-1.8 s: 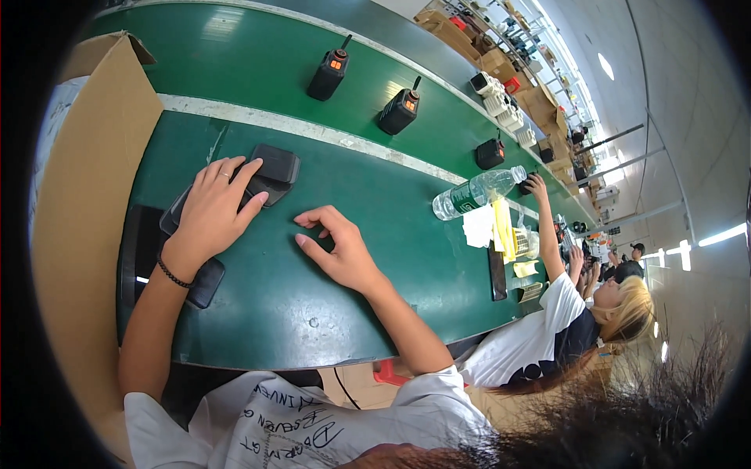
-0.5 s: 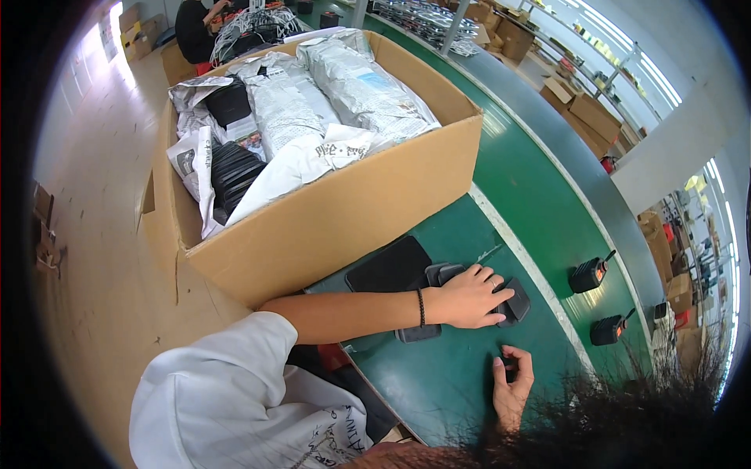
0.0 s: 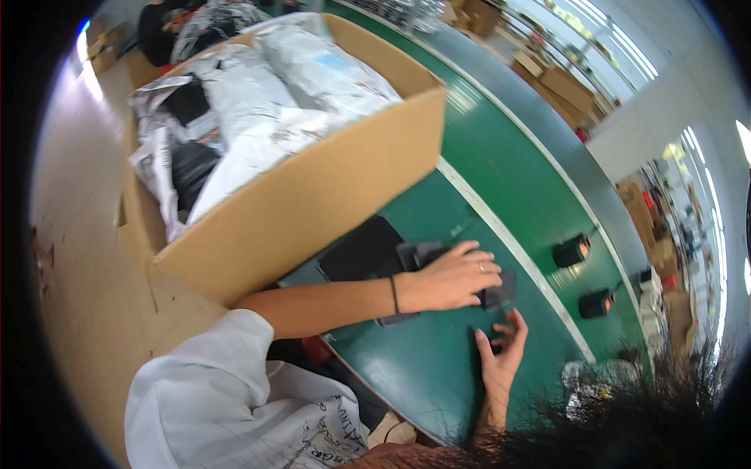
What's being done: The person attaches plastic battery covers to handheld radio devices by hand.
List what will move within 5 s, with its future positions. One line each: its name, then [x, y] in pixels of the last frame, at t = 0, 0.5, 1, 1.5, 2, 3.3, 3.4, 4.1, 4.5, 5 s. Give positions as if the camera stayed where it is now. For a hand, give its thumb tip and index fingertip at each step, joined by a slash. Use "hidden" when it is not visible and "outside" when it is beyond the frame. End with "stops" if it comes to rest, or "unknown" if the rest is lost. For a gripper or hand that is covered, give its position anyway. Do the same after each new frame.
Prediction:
black square plastic cover: [499, 290] [498, 316] [497, 326] [502, 322] [502, 329] [507, 330] [508, 331] [512, 313] [494, 334] [494, 334]
stack of black plastic covers: [185, 101] [185, 101] [185, 101] [192, 97] [198, 97] [427, 207] stops
black radio with orange buttons: hidden hidden hidden hidden [452, 104] [447, 121] [448, 123] [516, 176] [497, 296] [502, 321]
left hand: [475, 299]/[495, 280] [476, 308]/[500, 297] [344, 415]/[378, 392] [192, 109]/[178, 71] [190, 114]/[181, 80] [442, 120]/[463, 105] [442, 115]/[462, 100] [521, 164]/[522, 146] [495, 270]/[505, 252] [482, 314]/[500, 289]
right hand: [475, 332]/[509, 309] [475, 321]/[509, 305] [478, 326]/[507, 309] [486, 318]/[510, 304] [484, 323]/[506, 308] [487, 327]/[510, 314] [489, 327]/[510, 314] [518, 317]/[531, 303] [504, 335]/[521, 324] [501, 336]/[521, 330]

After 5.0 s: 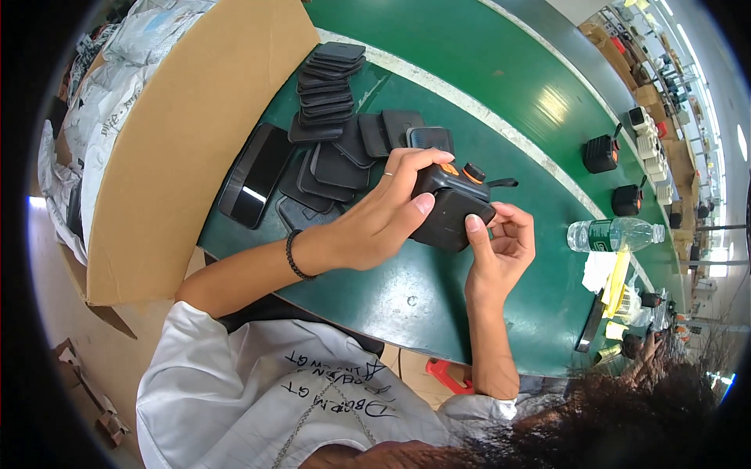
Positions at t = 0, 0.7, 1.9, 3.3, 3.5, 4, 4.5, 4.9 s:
black square plastic cover: [452, 220] [456, 227] [443, 227] [456, 215] [455, 229] [442, 235] [444, 232] [454, 207]
left hand: [424, 199]/[442, 157] [423, 224]/[444, 174] [414, 188]/[432, 157] [429, 232]/[446, 143] [430, 241]/[458, 164] [427, 243]/[445, 178] [428, 237]/[446, 176] [442, 216]/[449, 145]
right hand: [468, 219]/[494, 206] [489, 216]/[491, 181] [457, 239]/[456, 201] [472, 232]/[493, 174] [472, 232]/[488, 178] [466, 245]/[480, 191] [465, 247]/[481, 194] [456, 221]/[466, 188]

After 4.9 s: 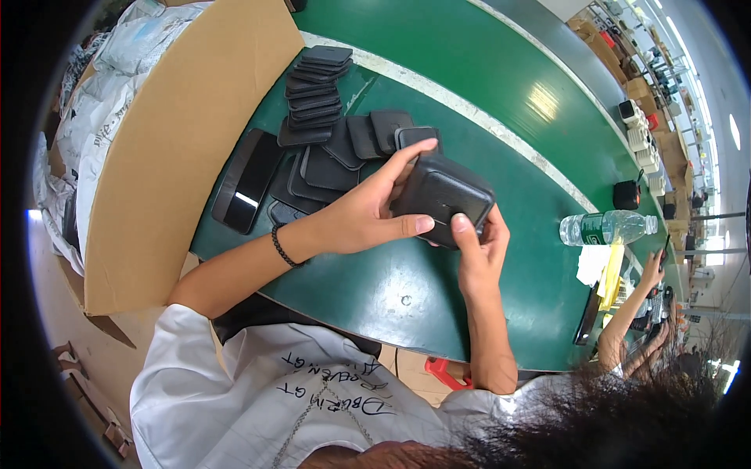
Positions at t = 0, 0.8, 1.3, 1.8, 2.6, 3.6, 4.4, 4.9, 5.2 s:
black square plastic cover: [444, 205] [480, 173] [500, 66] [500, 66] [500, 66] [500, 66] hidden hidden hidden
black square plastic cover: [419, 154] [419, 154] [441, 176] [491, 182] [456, 205] [469, 213] [462, 186] [454, 189] [452, 191]
black radio with orange buttons: [444, 199] [488, 156] [494, 58] stops
black radio with orange buttons: [296, 5] [296, 5] [296, 5] outside [447, 186] [451, 204] [446, 180] [444, 185] [440, 187]
left hand: [433, 214]/[438, 144] [473, 159]/[491, 118] [374, 28]/outside outside [424, 192]/[437, 136] [437, 241]/[442, 150] [438, 222]/[429, 129] [424, 228]/[434, 122] [422, 236]/[440, 139]
right hand: [447, 219]/[457, 186] [472, 209]/[517, 175] [412, 201]/[433, 165] [471, 189]/[488, 167] [454, 213]/[486, 189] [468, 222]/[481, 184] [444, 223]/[476, 171] [451, 226]/[498, 163] [445, 231]/[486, 164]

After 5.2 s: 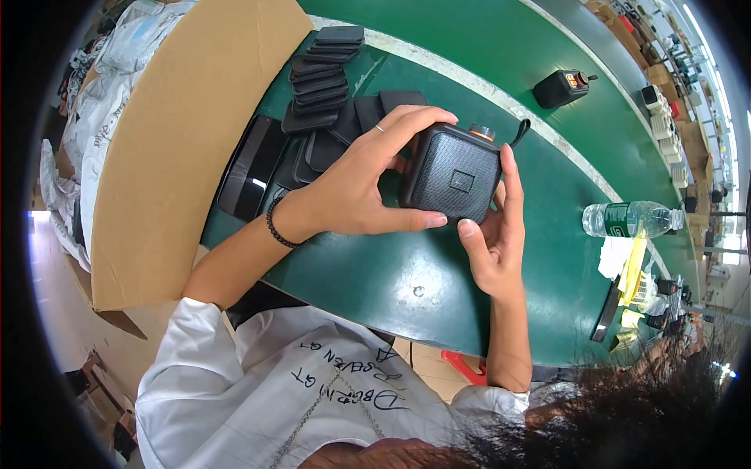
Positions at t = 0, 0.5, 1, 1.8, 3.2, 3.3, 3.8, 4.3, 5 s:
black square plastic cover: [460, 179] [461, 195] [465, 204] [464, 239] [467, 239] [467, 240] [459, 234] [470, 215] [452, 221]
black radio with orange buttons: [453, 174] [463, 181] [471, 186] [472, 207] [472, 203] [473, 204] [468, 202] [479, 190] [464, 196]
left hand: [435, 226]/[453, 120] [443, 193]/[440, 105] [435, 181]/[446, 126] [448, 235]/[460, 159] [442, 235]/[458, 157] [444, 236]/[459, 157] [447, 224]/[454, 151] [451, 219]/[452, 127] [442, 205]/[447, 154]
right hand: [460, 220]/[505, 148] [478, 220]/[526, 171] [469, 220]/[511, 166] [467, 243]/[513, 174] [483, 248]/[500, 174] [483, 249]/[501, 174] [479, 245]/[503, 181] [466, 225]/[525, 169] [487, 224]/[502, 169]

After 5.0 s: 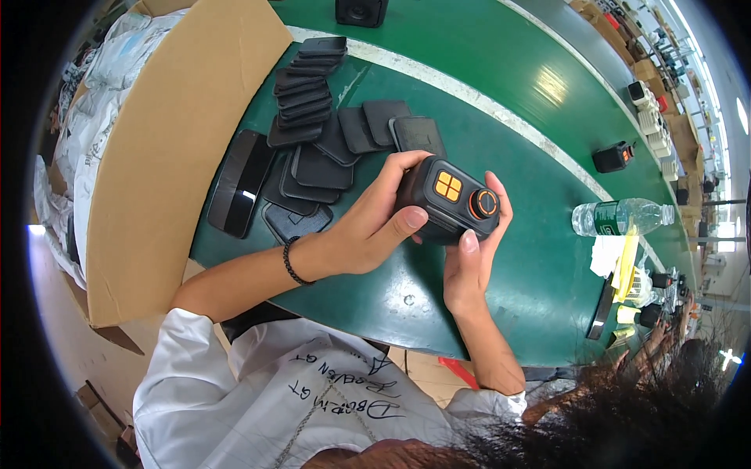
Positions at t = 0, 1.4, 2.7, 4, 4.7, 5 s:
black square plastic cover: [439, 227] [425, 229] [421, 27] stops
black square plastic cover: [417, 136] [417, 136] [417, 136] [427, 202] [431, 214] [433, 221]
black radio with orange buttons: [449, 203] [438, 205] [430, 20] stops
black radio with orange buttons: [360, 11] [360, 11] outside [413, 182] [425, 198] [431, 211]
left hand: [426, 214]/[431, 162] [397, 199]/[413, 154] [390, 9]/outside [389, 141]/[405, 124] [414, 194]/[424, 153] [413, 193]/[431, 154]
right hand: [472, 231]/[487, 174] [445, 241]/[469, 184] [422, 191]/[451, 150] [436, 235]/[453, 186] [435, 252]/[434, 209] [458, 230]/[522, 160]

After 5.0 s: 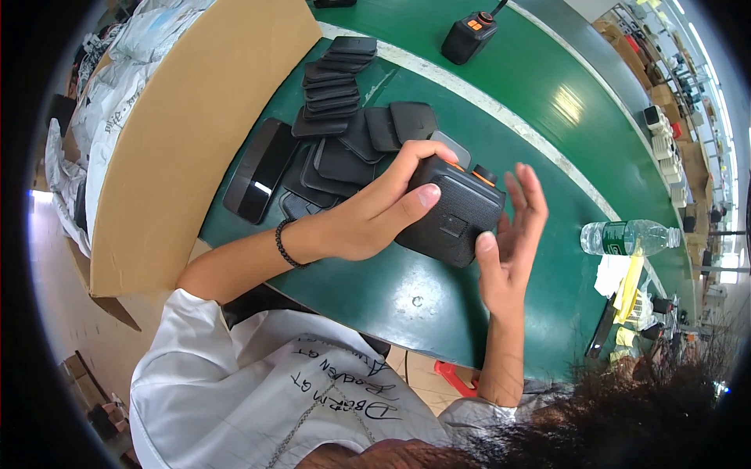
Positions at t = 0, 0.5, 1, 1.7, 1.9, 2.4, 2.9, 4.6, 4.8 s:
black square plastic cover: [451, 223] [439, 223] [450, 213] [463, 212] [457, 235] [451, 237] [452, 239] [449, 210] [449, 231]
black radio with orange buttons: [453, 211] [447, 212] [454, 202] [463, 196] [458, 210] [462, 209] [459, 209] [458, 192] [457, 207]
left hand: [433, 194]/[452, 159] [421, 184]/[442, 155] [430, 252]/[449, 143] [429, 237]/[459, 150] [430, 249]/[472, 172] [433, 240]/[449, 164] [435, 238]/[445, 160] [424, 176]/[435, 139] [438, 215]/[451, 151]
right hand: [473, 234]/[538, 172] [465, 242]/[475, 184] [471, 227]/[475, 185] [451, 235]/[495, 173] [464, 242]/[504, 169] [471, 242]/[490, 183] [470, 250]/[493, 185] [438, 235]/[481, 178] [438, 242]/[486, 181]

